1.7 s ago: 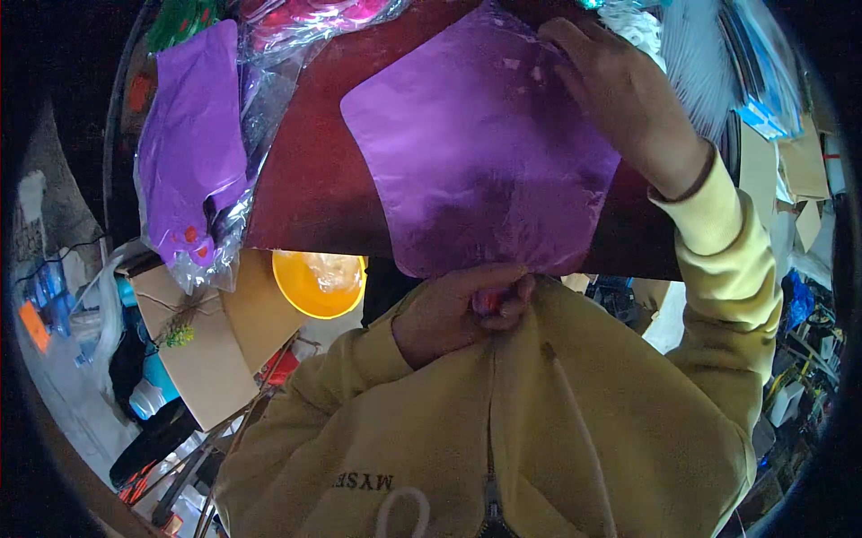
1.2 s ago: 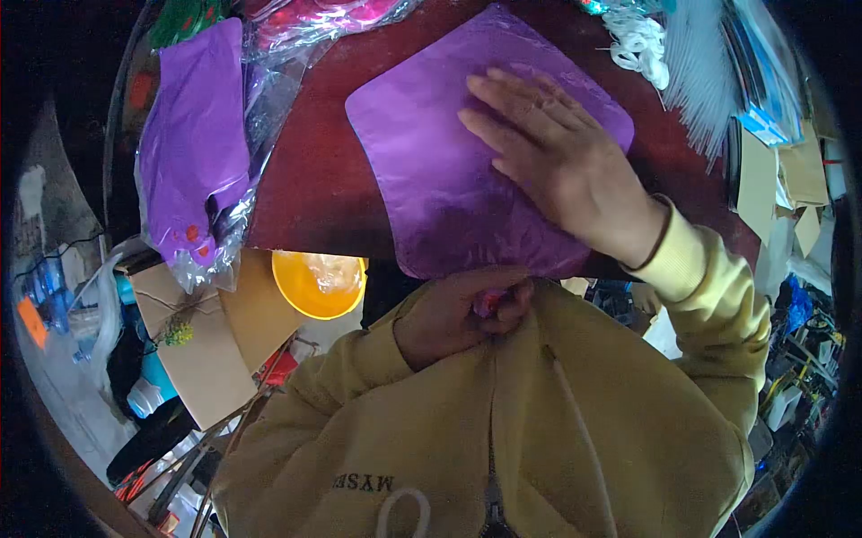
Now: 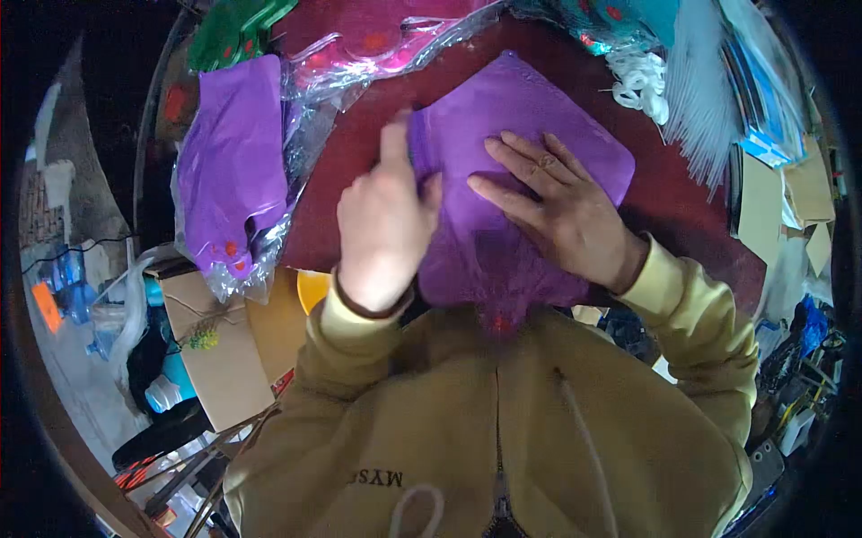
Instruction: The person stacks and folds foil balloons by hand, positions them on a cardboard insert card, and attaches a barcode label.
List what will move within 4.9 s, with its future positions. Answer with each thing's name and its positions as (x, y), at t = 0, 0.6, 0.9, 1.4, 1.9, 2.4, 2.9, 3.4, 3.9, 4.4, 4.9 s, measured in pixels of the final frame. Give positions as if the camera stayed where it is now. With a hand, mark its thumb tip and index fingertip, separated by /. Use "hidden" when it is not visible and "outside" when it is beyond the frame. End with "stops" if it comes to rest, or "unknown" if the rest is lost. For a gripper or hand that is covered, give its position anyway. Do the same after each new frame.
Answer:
stack of purple and pink foil balloons: (501, 188) (527, 188) (516, 189) (519, 187) (516, 193) (517, 196) (513, 202) (515, 198) (530, 194) (523, 194) (512, 189)
left hand: (441, 177)/(410, 120) (456, 199)/(456, 158) (459, 199)/(456, 157) (478, 193)/(478, 140) (484, 194)/(480, 143) (459, 145)/(467, 102) (462, 283)/(473, 215) (483, 274)/(496, 172) unknown
right hand: (522, 213)/(481, 181) (524, 221)/(488, 193) (523, 220)/(502, 201) (524, 221)/(501, 181) (533, 199)/(504, 160) unknown

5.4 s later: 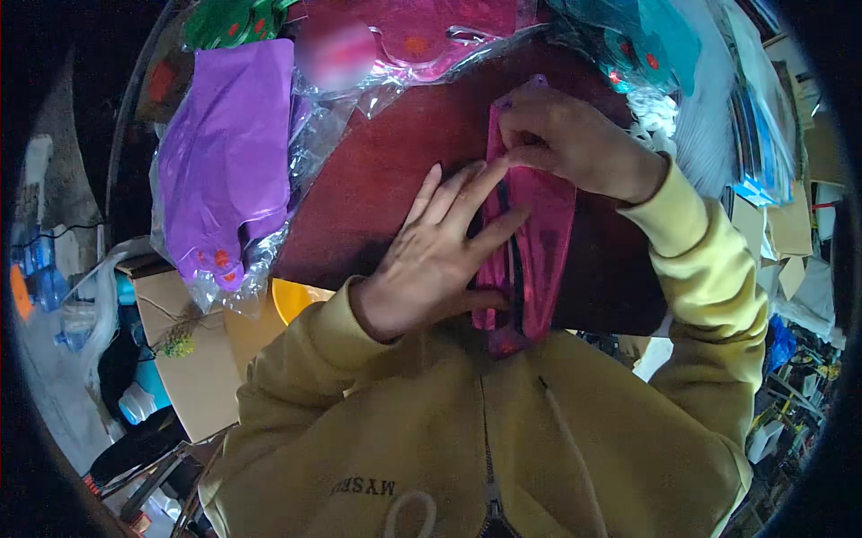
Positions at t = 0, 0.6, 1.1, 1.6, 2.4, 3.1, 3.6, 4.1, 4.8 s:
stack of purple and pink foil balloons: (533, 218) (534, 213) (532, 213) (529, 215) (526, 218) (533, 218) (535, 155) (511, 137) (520, 138)
left hand: (489, 300)/(528, 209) (482, 306)/(530, 241) (486, 302)/(527, 236) (478, 304)/(529, 234) (480, 293)/(528, 234) (463, 251)/(522, 222) (495, 209)/(491, 207) (497, 171)/(480, 173) (498, 198)/(511, 164)
right hand: (512, 159)/(522, 140) (501, 157)/(514, 143) (500, 155)/(510, 135) (561, 260)/(540, 203) (548, 272)/(530, 217) (545, 299)/(520, 265) (559, 148)/(559, 140) (527, 103)/(545, 113) (536, 93)/(573, 96)

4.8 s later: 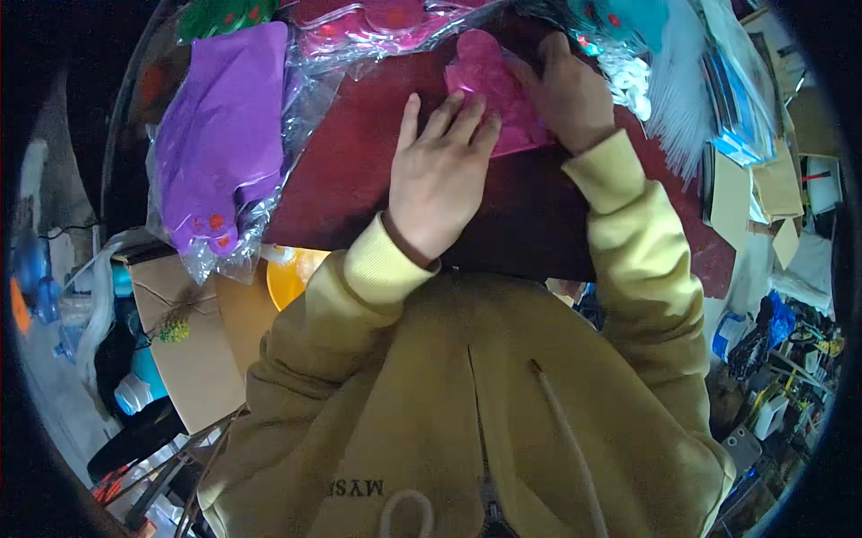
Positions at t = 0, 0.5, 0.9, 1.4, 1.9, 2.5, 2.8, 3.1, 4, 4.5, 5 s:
stack of purple and pink foil balloons: (496, 97) (503, 96) (465, 59) (465, 63) (472, 47) (456, 60) (381, 53) (407, 32) (477, 150) (475, 165) (487, 179)
cardboard insert card with blue barcode flap: (730, 199) (730, 199) (730, 199) (730, 199) (730, 199) (730, 203) (756, 225) (516, 137) (428, 186) stops
left hand: (477, 148)/(488, 118) (493, 90)/(454, 34) (441, 42)/(443, 22) (440, 41)/(441, 18) (415, 35)/(416, 22) (402, 43)/(398, 26) (308, 36)/(313, 20) outside (465, 128)/(469, 122) (442, 145)/(432, 148) (421, 185)/(437, 165)
right hand: (509, 58)/(544, 60) (534, 70)/(540, 72) (535, 117)/(532, 92) (519, 116)/(503, 100) (596, 170)/(600, 151) (718, 217)/(719, 218) (748, 248)/(751, 230) (440, 207)/(442, 164) (503, 142)/(488, 123) (495, 135)/(500, 123) (527, 155)/(504, 134)

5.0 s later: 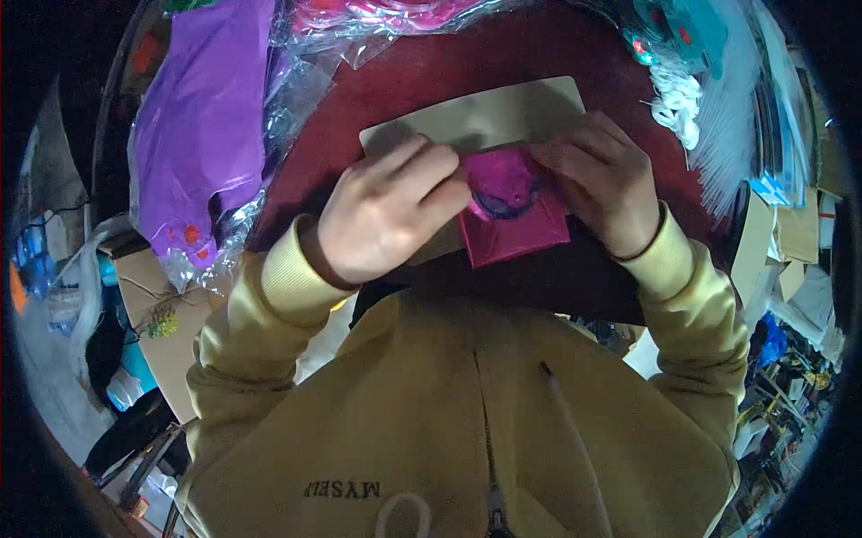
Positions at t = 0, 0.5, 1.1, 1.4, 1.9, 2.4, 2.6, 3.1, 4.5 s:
stack of purple and pink foil balloons: (512, 206) (516, 207) (508, 267) (532, 186) (517, 179) (499, 180) (516, 173) (524, 166) (525, 102)
cardboard insert card with blue barcode flap: (471, 141) (471, 141) (492, 165) (469, 180) (527, 171) (535, 163) (546, 168) (559, 166) (551, 103)
left hand: (432, 204)/(453, 184) (448, 228)/(457, 208) (384, 179)/(355, 114) (412, 184)/(372, 117) (463, 206)/(482, 156) (467, 207)/(489, 158) (463, 190)/(482, 149) (482, 189)/(480, 183) (477, 102)/(487, 92)
right hand: (562, 177)/(539, 152) (557, 220)/(533, 164) (529, 312)/(522, 272) (560, 187)/(544, 164) (532, 159)/(528, 115) (526, 241)/(511, 162) (527, 301)/(505, 229) (524, 295)/(500, 229) (599, 98)/(577, 60)

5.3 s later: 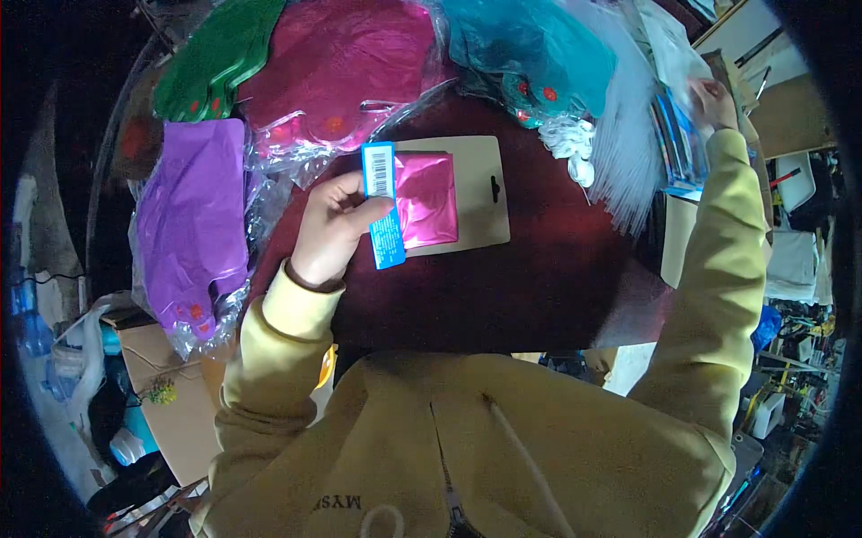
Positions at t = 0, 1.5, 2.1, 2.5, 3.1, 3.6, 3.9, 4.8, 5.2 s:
stack of purple and pink foil balloons: (423, 199) (428, 205) (416, 200) (305, 253) (335, 252) (299, 250) (287, 247) (269, 250) (270, 242)
cardboard insert card with blue barcode flap: (444, 195) (450, 199) (437, 195) (321, 243) (359, 246) (323, 239) (308, 235) (293, 240) (319, 224)
clear plastic bag: hidden hidden (760, 74) (478, 239) (486, 271) (468, 269) (472, 271) (470, 257) (492, 265)
left hand: (388, 207)/(392, 195) (395, 212)/(400, 192) (372, 212)/(379, 190) (266, 276)/(266, 261) (304, 256)/(309, 251) (265, 260)/(271, 253) (255, 260)/(259, 249) (232, 265)/(234, 244) (234, 260)/(234, 235)
right hand: (691, 77)/(693, 79) (676, 50)/(684, 55) (756, 58)/(756, 53) (455, 282)/(461, 278) (459, 271)/(435, 264) (447, 284)/(427, 280) (453, 280)/(427, 268) (474, 233)/(435, 204) (465, 236)/(450, 227)

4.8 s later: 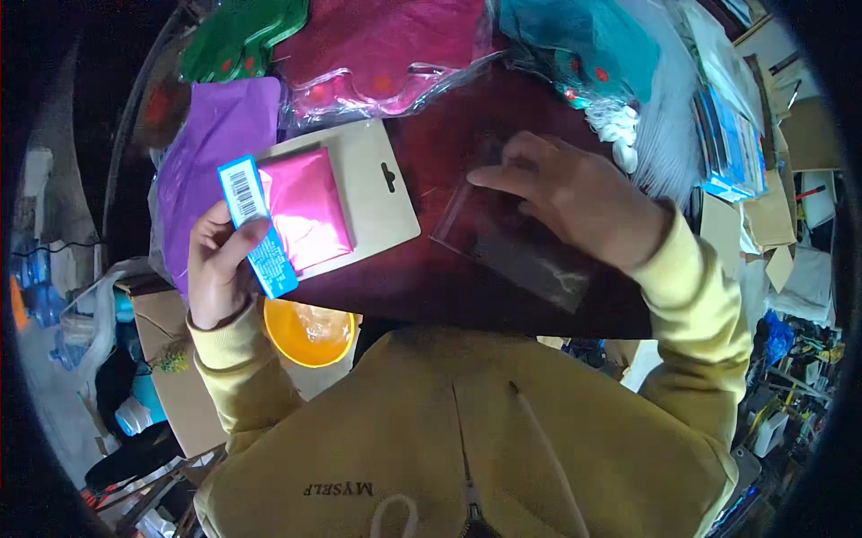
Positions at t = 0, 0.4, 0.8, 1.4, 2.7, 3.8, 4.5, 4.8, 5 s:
stack of purple and pink foil balloons: (303, 211) (307, 201) (393, 222) (400, 242) (455, 253) (482, 244) (484, 223) (486, 217) (489, 226)
cardboard insert card with blue barcode flap: (330, 202) (363, 184) (419, 216) (424, 238) (472, 257) (501, 240) (504, 224) stops
clear plastic bag: (519, 231) (538, 242) (542, 221) (534, 258) (525, 270) (544, 250) (548, 239) stops
left hand: (261, 225)/(265, 203) (265, 218)/(267, 191) (354, 235)/(361, 216) (362, 249)/(369, 242) (423, 247)/(418, 246) (445, 246)/(450, 232) (445, 224)/(445, 220) (443, 216)/(439, 213) (450, 225)/(448, 215)
right hand: (523, 207)/(487, 173) (512, 210)/(498, 199) (503, 226)/(503, 217) (498, 237)/(494, 229) (505, 250)/(499, 243) (517, 232)/(528, 205) (508, 227)/(508, 195) (502, 222)/(511, 189) (500, 220)/(518, 192)

